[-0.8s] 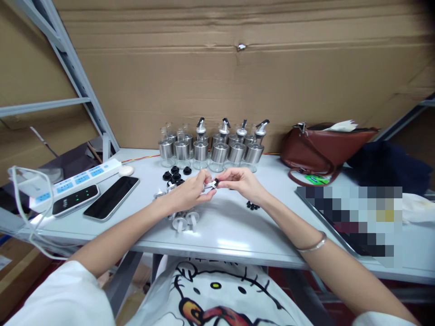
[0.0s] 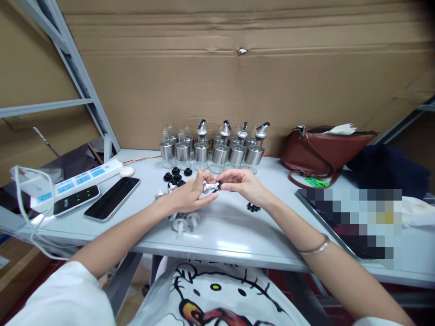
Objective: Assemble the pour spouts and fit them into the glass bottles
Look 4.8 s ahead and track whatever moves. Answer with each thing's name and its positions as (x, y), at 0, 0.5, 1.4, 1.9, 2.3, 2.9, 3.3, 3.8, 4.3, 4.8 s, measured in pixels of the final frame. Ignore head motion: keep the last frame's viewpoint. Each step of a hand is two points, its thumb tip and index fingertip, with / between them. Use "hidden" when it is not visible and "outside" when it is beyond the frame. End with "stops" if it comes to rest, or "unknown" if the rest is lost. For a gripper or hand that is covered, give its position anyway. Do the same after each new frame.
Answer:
silver pour spout with black stopper: (210, 187) (212, 185) (209, 182) (222, 163) (242, 153) (255, 157) (245, 166) (236, 170) (235, 174) (235, 180)
black flip lever: (216, 188) (213, 186) (215, 183) (228, 165) (245, 155) (264, 155) (258, 156) (243, 157) (237, 161) (237, 167)
glass bottle with steel sleeve: (183, 152) (183, 152) (183, 152) (183, 152) (186, 148) (230, 203) (229, 206) (226, 207) (223, 214) (223, 217)
left hand: (216, 193)/(209, 184) (216, 189)/(215, 185) (214, 189)/(208, 178) (187, 146)/(178, 126) (183, 134)/(178, 128) (238, 187)/(231, 177) (239, 198)/(224, 162) (239, 199)/(230, 160) (236, 202)/(233, 169) (236, 200)/(232, 183)
right hand: (219, 188)/(217, 181) (220, 191)/(217, 180) (219, 190)/(216, 180) (232, 162)/(229, 159) (254, 148)/(250, 149) (270, 152)/(263, 148) (258, 161)/(257, 156) (242, 171)/(249, 145) (229, 195)/(231, 174) (230, 202)/(230, 184)

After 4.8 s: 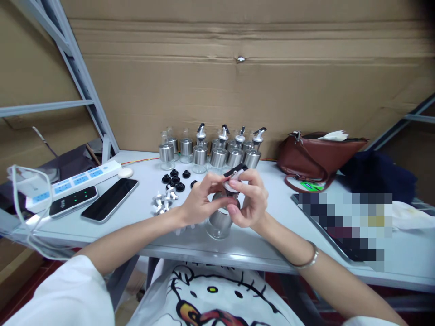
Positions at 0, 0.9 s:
silver pour spout with black stopper: (232, 183) (201, 133)
black flip lever: (235, 170) (199, 120)
glass bottle with steel sleeve: (220, 218) (208, 170)
left hand: (233, 202)/(229, 185) (206, 149)/(196, 139)
right hand: (227, 204)/(228, 186) (251, 178)/(257, 155)

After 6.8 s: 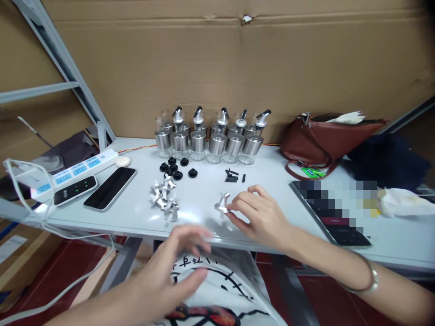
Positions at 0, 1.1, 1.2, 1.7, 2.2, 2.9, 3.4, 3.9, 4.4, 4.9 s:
silver pour spout body: (222, 205) (219, 196) stops
small black spout tip: hidden hidden hidden hidden (238, 192) (227, 191) stops
right hand: (231, 209)/(230, 212) (244, 189)/(243, 194) (245, 191)/(242, 197) (246, 192)/(243, 197) (240, 189)/(237, 194) (227, 192)/(227, 192) (227, 196)/(230, 190) (227, 197)/(232, 193) (226, 195)/(230, 190) (228, 190)/(220, 185)

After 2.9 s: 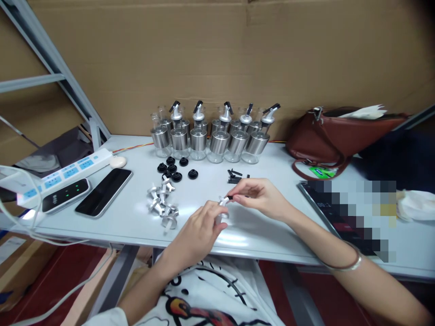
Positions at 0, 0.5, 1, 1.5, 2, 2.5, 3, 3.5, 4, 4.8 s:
silver pour spout body: (224, 205) (223, 205) (223, 206) (224, 205) (224, 205) (226, 207) (225, 205) (225, 206) (225, 198) (227, 191)
small black spout tip: (230, 197) (231, 197) (232, 198) (232, 196) (232, 198) (235, 201) (233, 199) (231, 196) (234, 191) (235, 186)
left hand: (224, 222)/(229, 212) (223, 222)/(229, 211) (223, 223)/(229, 213) (223, 222)/(229, 212) (223, 224)/(229, 211) (226, 225)/(231, 213) (222, 218)/(226, 206) (224, 219)/(226, 202) (208, 197)/(210, 187) (192, 168)/(191, 171)
right hand: (231, 198)/(230, 198) (231, 203)/(235, 196) (231, 204)/(237, 199) (230, 202)/(234, 196) (233, 197)/(223, 190) (236, 201)/(222, 202) (235, 199)/(222, 198) (229, 203)/(223, 198) (231, 195)/(225, 188) (234, 189)/(232, 182)

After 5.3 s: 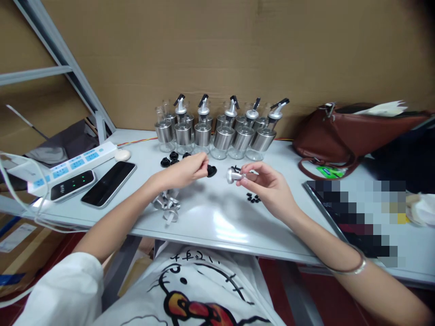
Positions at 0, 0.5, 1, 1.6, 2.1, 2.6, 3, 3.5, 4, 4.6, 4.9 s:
silver pour spout body: (234, 176) (234, 181) (232, 184) (232, 185) (228, 187) (228, 187) (230, 188) (222, 183) (217, 186) (218, 192) (217, 193)
black ribbed stopper: (211, 171) (215, 176) (220, 182) (221, 183) (218, 184) (219, 186) (230, 191) (220, 183) (217, 187) (218, 196) (217, 197)
left hand: (203, 170)/(202, 172) (212, 168)/(209, 177) (214, 175)/(210, 183) (217, 180)/(212, 183) (215, 182)/(211, 184) (218, 184)/(213, 186) (221, 200)/(218, 200) (215, 183)/(212, 186) (219, 187)/(206, 177) (216, 204)/(209, 186) (216, 204)/(206, 188)
right hand: (240, 181)/(244, 174) (237, 189)/(246, 188) (238, 190)/(244, 187) (236, 194)/(241, 188) (231, 197)/(236, 192) (232, 197)/(237, 191) (234, 189)/(229, 185) (223, 186)/(215, 183) (220, 189)/(212, 187) (222, 203)/(220, 197) (222, 204)/(220, 198)

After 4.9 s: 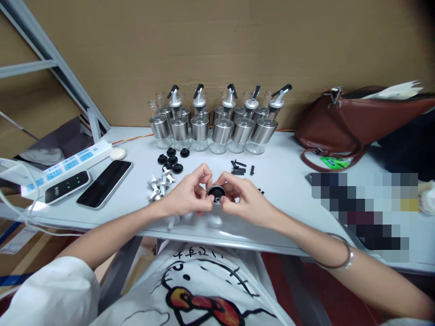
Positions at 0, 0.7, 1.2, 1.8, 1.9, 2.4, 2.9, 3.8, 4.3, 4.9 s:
silver pour spout body: (216, 189) (216, 172) (215, 174) (212, 171) (210, 170) (210, 173) (206, 171) (210, 185) (210, 184) (210, 188)
small black spout tip: hidden hidden hidden (211, 157) (212, 155) (215, 160) (214, 166) (221, 181) stops
black ribbed stopper: (216, 194) (217, 177) (215, 179) (209, 180) (205, 178) (204, 178) (196, 175) (200, 188) (200, 187) hidden
black flip lever: (252, 169) (252, 169) (252, 169) (252, 169) (252, 169) (252, 171) (245, 172) (220, 190) (216, 190) (216, 192)
left hand: (215, 201)/(205, 185) (218, 189)/(210, 172) (217, 190)/(214, 172) (209, 187)/(213, 176) (204, 184)/(208, 176) (211, 183)/(208, 176) (208, 175)/(210, 170) (223, 198)/(218, 183) (220, 193)/(217, 183) (222, 199)/(217, 186)
right hand: (222, 201)/(219, 195) (220, 184)/(212, 168) (220, 187)/(215, 174) (230, 171)/(224, 168) (243, 157)/(238, 157) (257, 172)/(250, 171) (244, 174)/(245, 174) (227, 184)/(225, 183) (224, 188)/(223, 186) (222, 188)/(222, 184)

